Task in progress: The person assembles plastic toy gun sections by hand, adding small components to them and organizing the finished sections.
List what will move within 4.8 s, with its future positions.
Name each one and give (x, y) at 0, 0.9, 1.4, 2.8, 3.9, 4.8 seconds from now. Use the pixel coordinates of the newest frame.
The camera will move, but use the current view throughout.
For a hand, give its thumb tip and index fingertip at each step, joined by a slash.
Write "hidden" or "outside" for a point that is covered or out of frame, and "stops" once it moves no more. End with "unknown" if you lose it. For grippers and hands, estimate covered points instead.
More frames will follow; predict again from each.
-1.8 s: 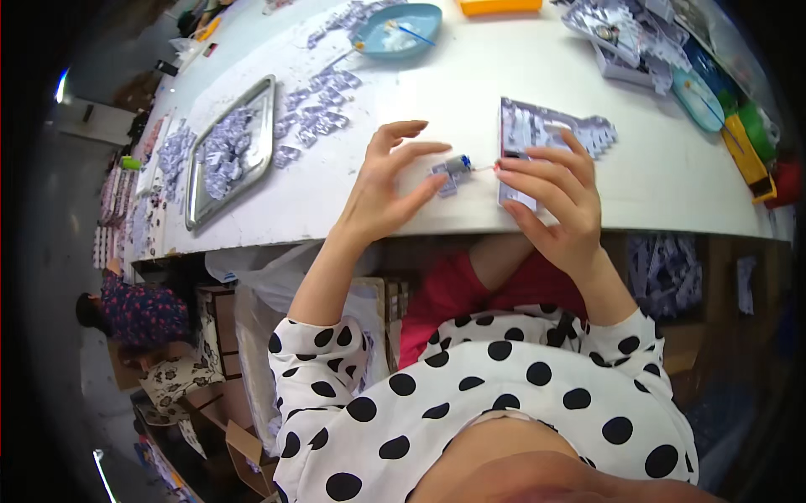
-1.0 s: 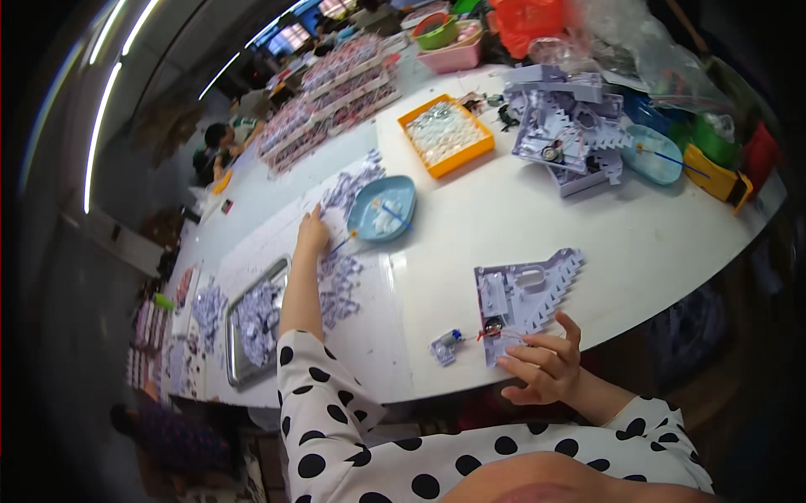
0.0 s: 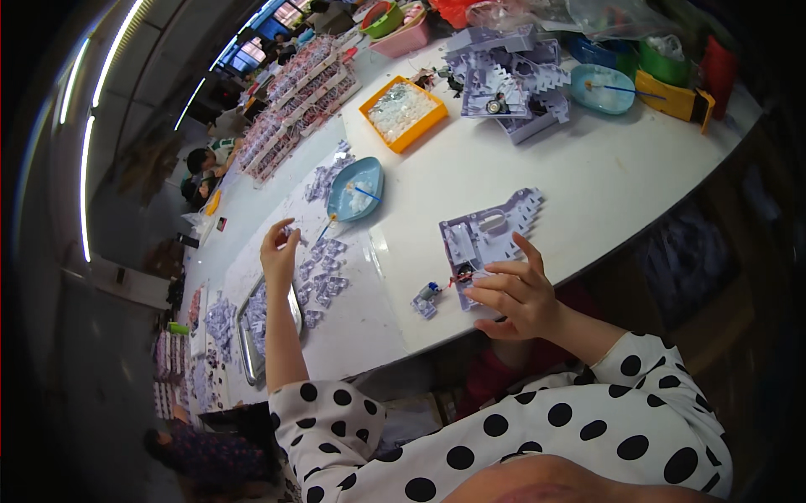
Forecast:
small lavender gearbox cover: (290, 233) (378, 321) (377, 317) (405, 291) (414, 286) (421, 293)
left hand: (297, 232)/(291, 222) (377, 341)/(374, 320) (376, 334)/(370, 317) (412, 322)/(401, 295) (421, 318)/(416, 295) (425, 312)/(420, 291)
right hand: (468, 321)/(470, 296) (465, 315)/(467, 292) (466, 313)/(468, 291) (460, 289)/(458, 284) (464, 293)/(464, 288) (441, 283)/(437, 284)

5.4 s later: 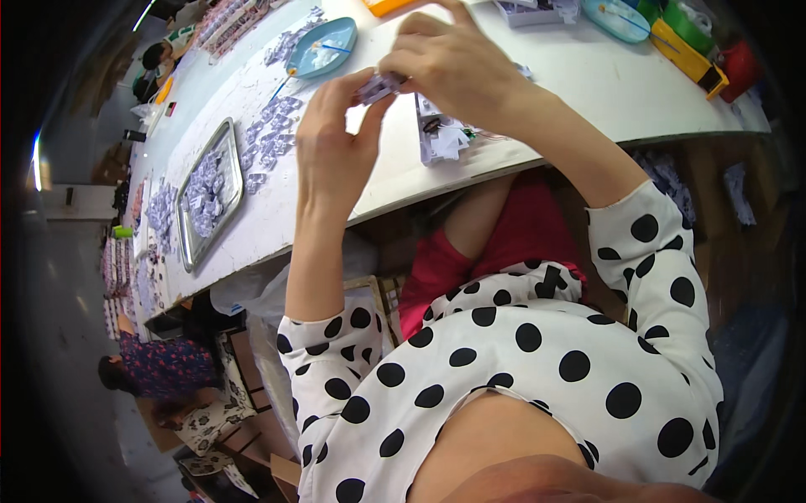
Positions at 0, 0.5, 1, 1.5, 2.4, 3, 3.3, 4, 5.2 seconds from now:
lavender toy gun shell half: (448, 128) (469, 100) (458, 111) (485, 107) (649, 80) stops
lavender toy gun shell half: outside outside outside outside outside (458, 7) (430, 93) (437, 123) (408, 133)
small motor with blue cap: (390, 82) (446, 100) (442, 98) (474, 90) hidden hidden hidden hidden hidden
small lavender gearbox base: (378, 91) (437, 111) (433, 110) (466, 101) hidden hidden hidden hidden hidden
small lavender gearbox cover: (375, 84) (434, 106) (430, 104) (463, 96) hidden hidden hidden hidden hidden
small round black speaker: hidden hidden hidden hidden outside (464, 18) (433, 114) (396, 114) (408, 106)
left hand: (386, 101)/(369, 72) (450, 120)/(422, 92) (443, 152)/(407, 114) (413, 147)/(384, 114) (423, 147)/(405, 115) (424, 147)/(409, 116) (399, 143)/(385, 120) (378, 147)/(367, 126) (388, 144)/(380, 133)
right hand: (403, 83)/(393, 70) (515, 107)/(507, 66) (492, 130)/(471, 68) (525, 129)/(521, 72) (526, 10)/outside (491, 36)/(499, 26) (468, 133)/(472, 117) (438, 186)/(421, 159) (411, 113)/(406, 97)

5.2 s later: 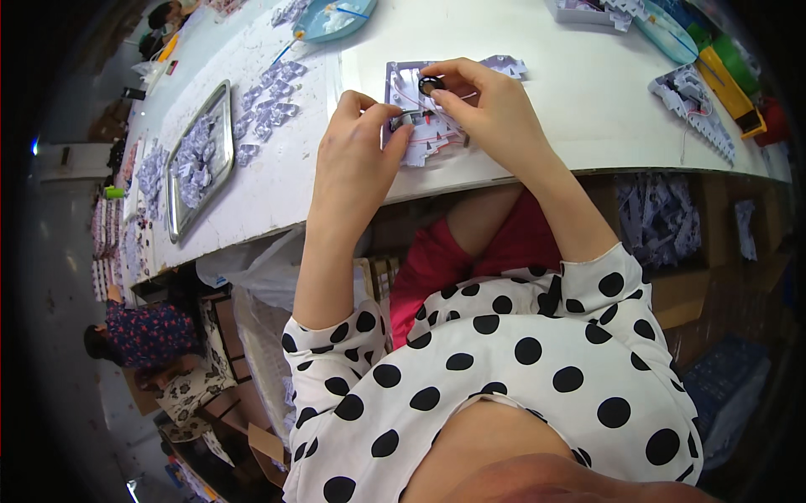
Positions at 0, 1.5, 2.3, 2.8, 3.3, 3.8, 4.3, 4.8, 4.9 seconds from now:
lavender toy gun shell half: (426, 116) (446, 80) stops
small motor with blue cap: (395, 123) (397, 118) (394, 115) (392, 115) (391, 116) (405, 116) (372, 93) (360, 128) (356, 130)
left hand: (402, 125)/(394, 111) (386, 129)/(384, 109) (384, 128)/(380, 114) (381, 127)/(376, 114) (382, 133)/(381, 107) (394, 126)/(406, 102) (383, 106)/(388, 63) (347, 132)/(349, 124) (341, 135)/(346, 125)
right hand: (434, 93)/(429, 75) (419, 126)/(419, 118) (417, 130)/(418, 120) (415, 129)/(414, 118) (417, 129)/(415, 116) (422, 124)/(423, 118) (424, 113)/(417, 92) (372, 142)/(370, 114) (367, 144)/(363, 116)

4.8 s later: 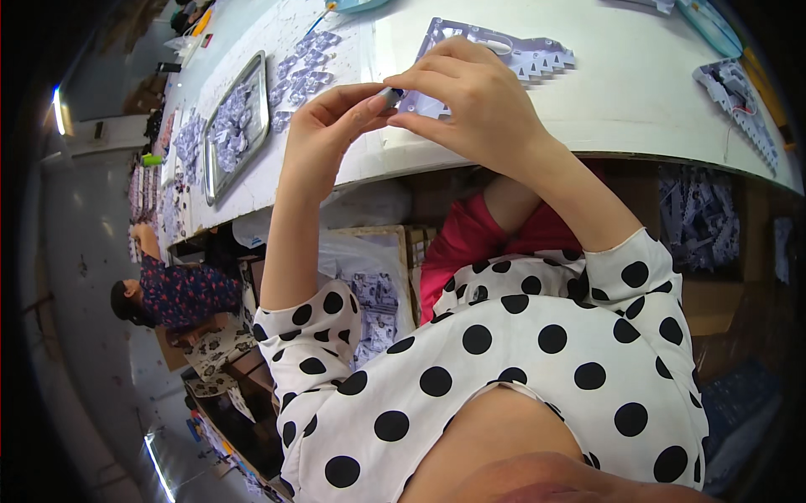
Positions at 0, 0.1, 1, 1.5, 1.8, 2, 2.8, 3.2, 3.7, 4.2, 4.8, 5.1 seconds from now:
small motor with blue cap: (390, 97) (386, 99) (385, 113) (426, 47) (419, 78) (408, 98) (418, 117) (420, 112) (418, 118) stops
small lavender gearbox base: hidden hidden hidden hidden hidden (311, 95) (414, 134) stops
small lavender gearbox cover: hidden hidden hidden hidden hidden hidden hidden hidden hidden hidden (249, 50) (301, 46)
left hand: (377, 101)/(380, 92) (370, 103)/(377, 94) (377, 126)/(378, 110) (434, 121)/(424, 91) (315, 94)/(320, 67) (320, 95)/(323, 72) (409, 149)/(405, 103) (390, 127)/(391, 93) (323, 3)/outside (319, 1)/outside (249, 49)/(253, 41) (306, 46)/(304, 34)
right hand: (402, 111)/(399, 83) (397, 113)/(392, 85) (419, 111)/(393, 95) (459, 54)/(443, 26) (451, 81)/(431, 65) (444, 96)/(420, 89) (445, 116)/(431, 108) (449, 114)/(441, 109) (441, 158)/(441, 129) (429, 156)/(435, 121) (435, 150)/(435, 115) (434, 144)/(436, 111)

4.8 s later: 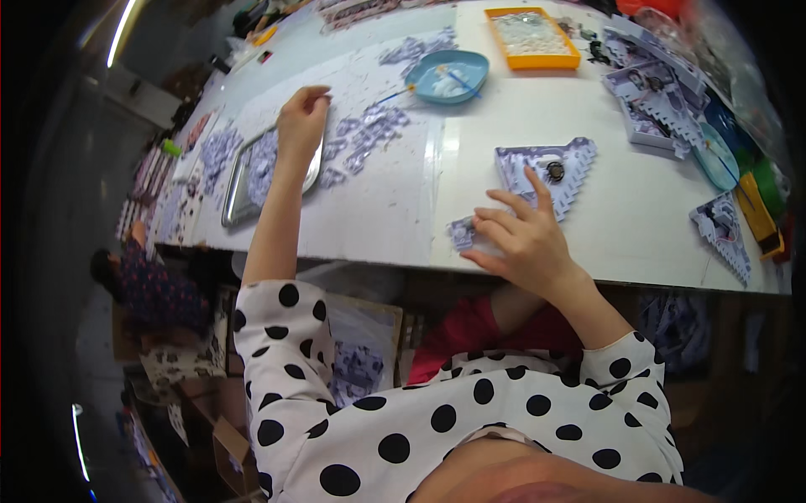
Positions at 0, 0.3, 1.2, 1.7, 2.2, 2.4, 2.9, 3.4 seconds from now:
small lavender gearbox cover: (322, 99) (365, 116) (415, 208) (423, 242) (416, 235) (417, 229) (448, 219) (450, 222)
left hand: (323, 100)/(329, 92) (370, 118)/(371, 105) (410, 216)/(412, 196) (418, 250)/(422, 226) (407, 257)/(418, 221) (417, 253)/(415, 215) (441, 250)/(438, 212) (445, 255)/(442, 221)
right hand: (470, 255)/(479, 226) (470, 249)/(480, 223) (460, 254)/(474, 225) (467, 252)/(476, 233) (475, 234)/(479, 224) (483, 236)/(487, 233) (512, 213)/(514, 213) (506, 216)/(506, 213)

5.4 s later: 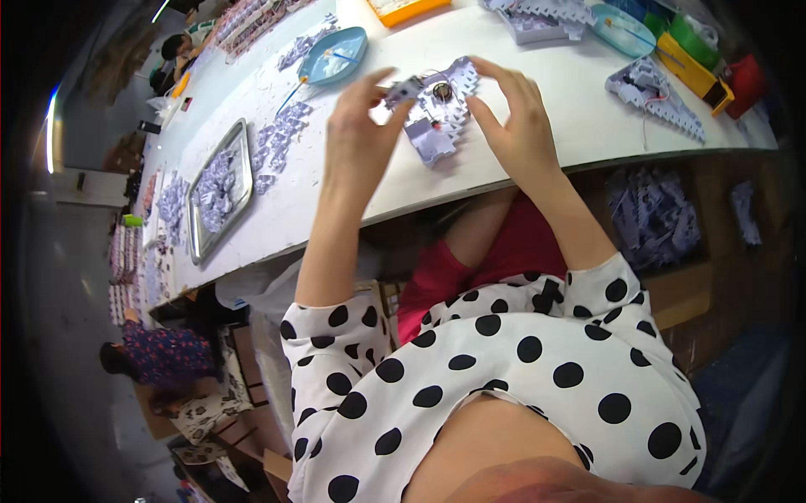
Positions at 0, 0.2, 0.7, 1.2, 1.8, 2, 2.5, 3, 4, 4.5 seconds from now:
lavender toy gun shell half: (652, 97) (652, 97) (652, 97) (652, 97) (652, 97) (652, 97) (625, 52) (672, 98) (635, 115) (655, 133)
lavender toy gun shell half: (436, 113) (427, 108) (426, 106) (424, 113) (604, 107) (713, 144) (688, 138) (658, 146) (618, 122) (618, 122)
small round black speaker: (441, 92) (427, 101) (437, 101) (432, 97) (614, 87) (728, 139) (699, 138) hidden hidden hidden
left hand: (397, 107)/(382, 87) (418, 112)/(410, 104) (325, 157)/(327, 148) (337, 164)/(336, 155) (483, 113)/(483, 94) (609, 96)/(607, 68) (599, 73)/(585, 59) (639, 120)/(635, 104) (585, 79)/(612, 65) (613, 98)/(637, 77)
right hand: (452, 104)/(456, 62) (470, 143)/(468, 109) (403, 177)/(411, 124) (456, 154)/(444, 116) (635, 176)/(653, 130) (721, 210)/(747, 182) (682, 179)/(699, 160) (696, 149)/(681, 140) (644, 93)/(628, 101) (661, 113)/(649, 114)

